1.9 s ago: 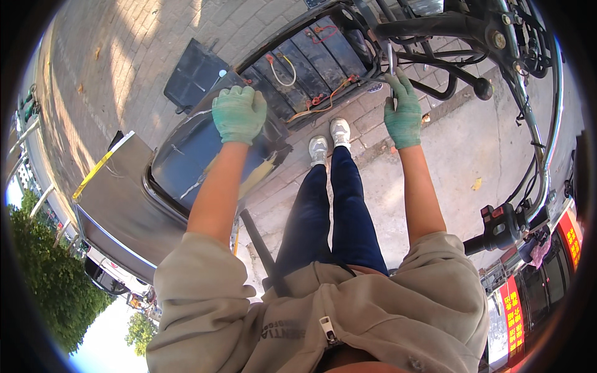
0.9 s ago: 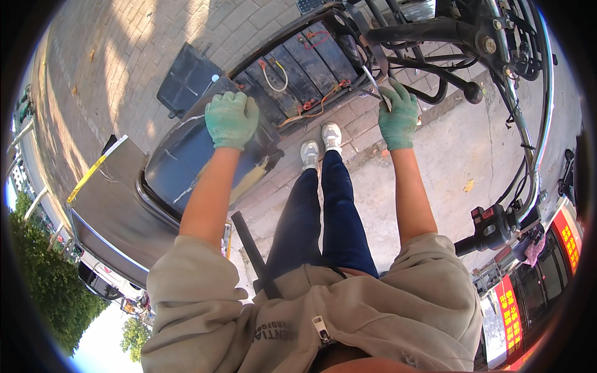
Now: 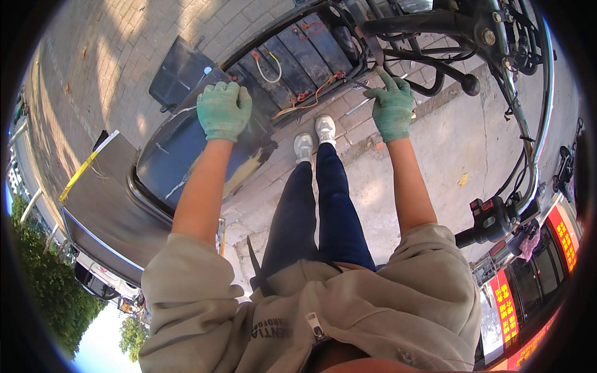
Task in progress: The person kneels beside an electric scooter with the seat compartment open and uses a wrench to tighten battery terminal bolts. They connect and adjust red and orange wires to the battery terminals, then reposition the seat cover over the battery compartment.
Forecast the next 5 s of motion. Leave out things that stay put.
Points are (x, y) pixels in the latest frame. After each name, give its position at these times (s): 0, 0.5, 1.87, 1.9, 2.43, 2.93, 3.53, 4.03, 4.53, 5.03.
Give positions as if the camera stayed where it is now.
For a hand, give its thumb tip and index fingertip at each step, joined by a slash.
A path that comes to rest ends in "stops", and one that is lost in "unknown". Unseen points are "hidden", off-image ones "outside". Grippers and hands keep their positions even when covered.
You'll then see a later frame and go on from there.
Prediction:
metal T-handle socket wrench: (363, 87) (364, 84) (357, 83) (357, 84) (362, 80) (355, 79) (361, 85) (360, 79) (358, 88) (348, 105)
orange wire with white sleeve and red terminal cap: (310, 104) (310, 104) (310, 104) (310, 104) (310, 104) (310, 104) (310, 104) (290, 107) (298, 87) (289, 65)
left hand: (243, 89)/(234, 94) (243, 89)/(234, 94) (242, 91)/(234, 94) (242, 91)/(234, 95) (241, 89)/(233, 93) (310, 151)/(306, 145) (280, 128)/(269, 128) (321, 78)/(316, 74) (343, 90)/(339, 81) (326, 58)/(327, 52)
right hand: (379, 96)/(368, 87) (377, 92)/(369, 71) (373, 94)/(363, 77) (375, 94)/(365, 80) (371, 83)/(369, 78) (368, 66)/(369, 55) (376, 75)/(373, 61) (371, 71)/(381, 42) (371, 85)/(367, 61) (376, 105)/(364, 104)

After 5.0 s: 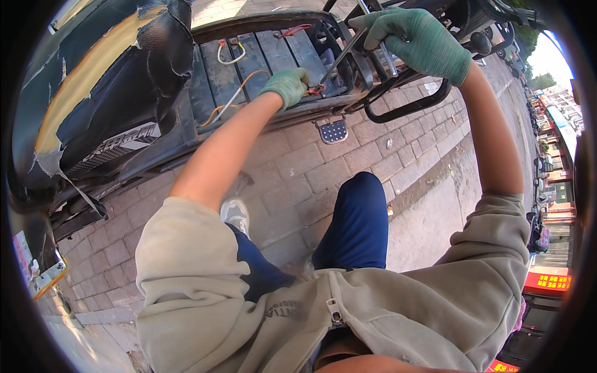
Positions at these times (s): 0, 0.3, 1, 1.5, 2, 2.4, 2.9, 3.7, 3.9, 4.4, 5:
metal T-handle socket wrench: (344, 54) (352, 55) (358, 57) (346, 57) (356, 55) (354, 58) (356, 55) (364, 66) (366, 68) (360, 67) (366, 75)
orange wire with white sleeve and red terminal cap: (254, 74) (256, 76) (256, 76) (257, 77) (253, 71) (256, 75) (290, 97) (252, 80) stops
left hand: (301, 85)/(303, 81) (310, 89)/(308, 83) (306, 87)/(309, 84) (308, 87)/(311, 82) (308, 89)/(306, 86) (305, 88)/(305, 85) (300, 81)/(299, 77) (318, 96)/(319, 89) (313, 95)/(318, 89) (311, 93)/(311, 88) (312, 92)/(308, 87)
right hand: (391, 42)/(372, 42) (384, 33)/(364, 20) (387, 38)/(371, 20) (391, 45)/(372, 39) (402, 33)/(378, 23) (392, 41)/(375, 29) (403, 43)/(385, 33) (399, 49)/(382, 38) (394, 55)/(374, 29) (393, 59)/(383, 46) (389, 60)/(378, 42)

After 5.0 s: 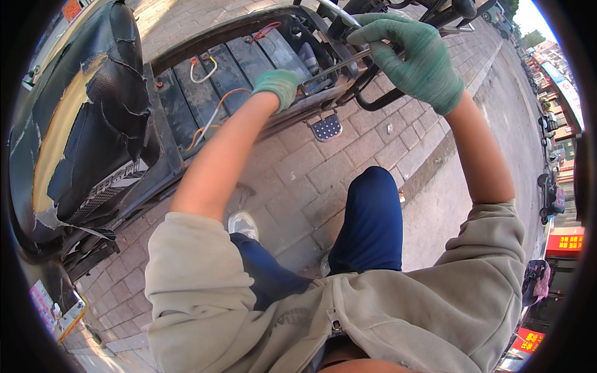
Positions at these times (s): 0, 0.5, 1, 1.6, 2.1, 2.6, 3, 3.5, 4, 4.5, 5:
metal T-handle socket wrench: (340, 65) (394, 77) (368, 164) (386, 182) (404, 190) (432, 185) (435, 192) (377, 190) (346, 201) (337, 200) (294, 211)
orange wire with white sleeve and red terminal cap: (232, 91) (237, 109) (244, 144) (226, 149) (227, 172) (242, 155) (241, 148) (243, 145) (244, 141) (246, 136) (224, 158)
left hand: (296, 91)/(291, 87) (318, 104)/(319, 99) (307, 179)/(316, 175) (292, 199)/(297, 189) (294, 229)/(300, 213) (311, 211)/(318, 208) (321, 186)/(322, 179) (331, 156)/(331, 155) (336, 157)/(334, 158) (337, 177)/(346, 170) (290, 217)/(298, 203)
right hand: (362, 43)/(345, 26) (452, 66)/(438, 46) (414, 164)/(408, 156) (465, 183)/(469, 180) (461, 178)/(458, 188) (471, 173)/(471, 177) (456, 165)/(460, 164) (382, 172)/(384, 167) (347, 195)/(344, 195) (330, 192)/(322, 193) (314, 199)/(317, 196)

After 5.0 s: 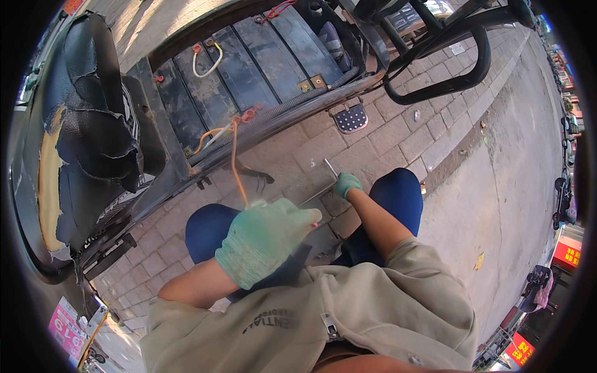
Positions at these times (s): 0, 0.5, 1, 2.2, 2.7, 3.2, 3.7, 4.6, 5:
metal T-handle socket wrench: (312, 197) (296, 202) stops
orange wire with white sleeve and red terminal cap: (234, 168) (221, 153) (211, 153) (211, 155) (213, 160) (197, 143) (193, 137) (194, 130) (224, 135)
left hand: (305, 233)/(314, 218) (284, 228)/(291, 209) (269, 222)/(273, 198) (279, 210)/(274, 179) (276, 206)/(273, 176) (242, 185)/(236, 161) (228, 193)/(214, 168) (196, 193)/(183, 193) (168, 184)/(179, 173)
right hand: (334, 184)/(337, 181) (350, 93)/(342, 86) (332, 94)/(313, 88) (275, 123)/(257, 114) (259, 152)/(244, 125) (261, 156)/(248, 117) (283, 143)/(276, 122) (331, 86)/(331, 86) (328, 81)/(323, 80)

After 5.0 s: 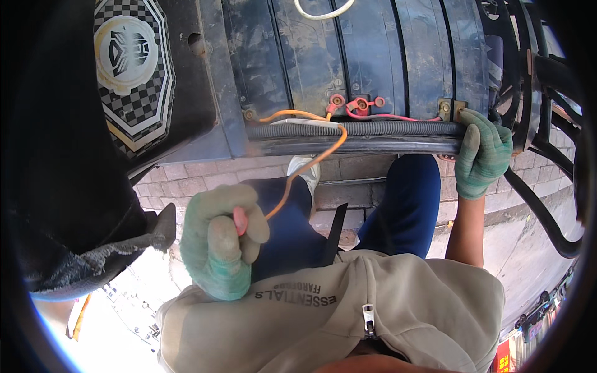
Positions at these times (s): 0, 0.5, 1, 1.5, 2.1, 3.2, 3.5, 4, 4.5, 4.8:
orange wire with white sleeve and red terminal cap: (322, 157) (312, 198) (320, 211) (316, 215) (312, 211) (301, 214) (305, 205) (306, 203) (318, 202) (317, 200)
left hand: (217, 235)/(234, 185) (332, 273)/(339, 232) (348, 260)/(357, 242) (339, 267)/(351, 251) (328, 275)/(341, 261) (335, 260)/(335, 252) (346, 254)/(339, 248) (339, 242)/(335, 239) (338, 247)/(337, 240) (334, 239)/(328, 235)
right hand: (472, 120)/(467, 111) (471, 129)/(464, 116) (472, 143)/(462, 122) (473, 138)/(462, 122) (475, 133)/(463, 117) (471, 151)/(460, 126) (471, 152)/(461, 127) (471, 152)/(460, 126) (475, 145)/(476, 111) (475, 142)/(491, 110)

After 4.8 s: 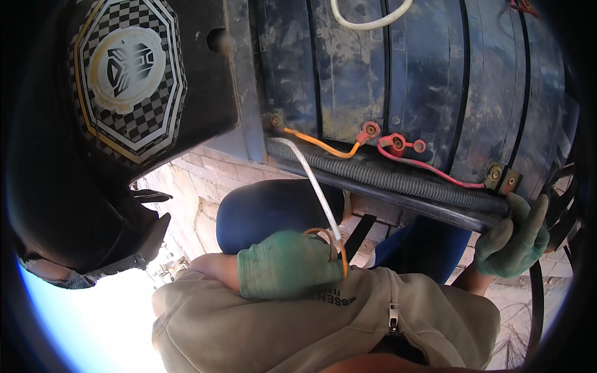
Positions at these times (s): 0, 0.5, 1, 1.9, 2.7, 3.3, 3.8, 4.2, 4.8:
orange wire with white sleeve and red terminal cap: (330, 218) (332, 215) (329, 210) (335, 178) (374, 131) (398, 100) (416, 98) (419, 151) (396, 171)
left hand: (332, 262)/(329, 255) (315, 266)/(324, 260) (327, 284)/(322, 274) (352, 266)/(368, 207) (475, 295)/(486, 283) (539, 203)/(546, 162) (541, 190)/(547, 145) (497, 252)/(508, 232) (492, 264)/(505, 250)
right hand: (511, 225)/(542, 193) (511, 207)/(531, 176) (408, 142)/(403, 109) (446, 266)/(483, 215) outside/(146, 372) unknown

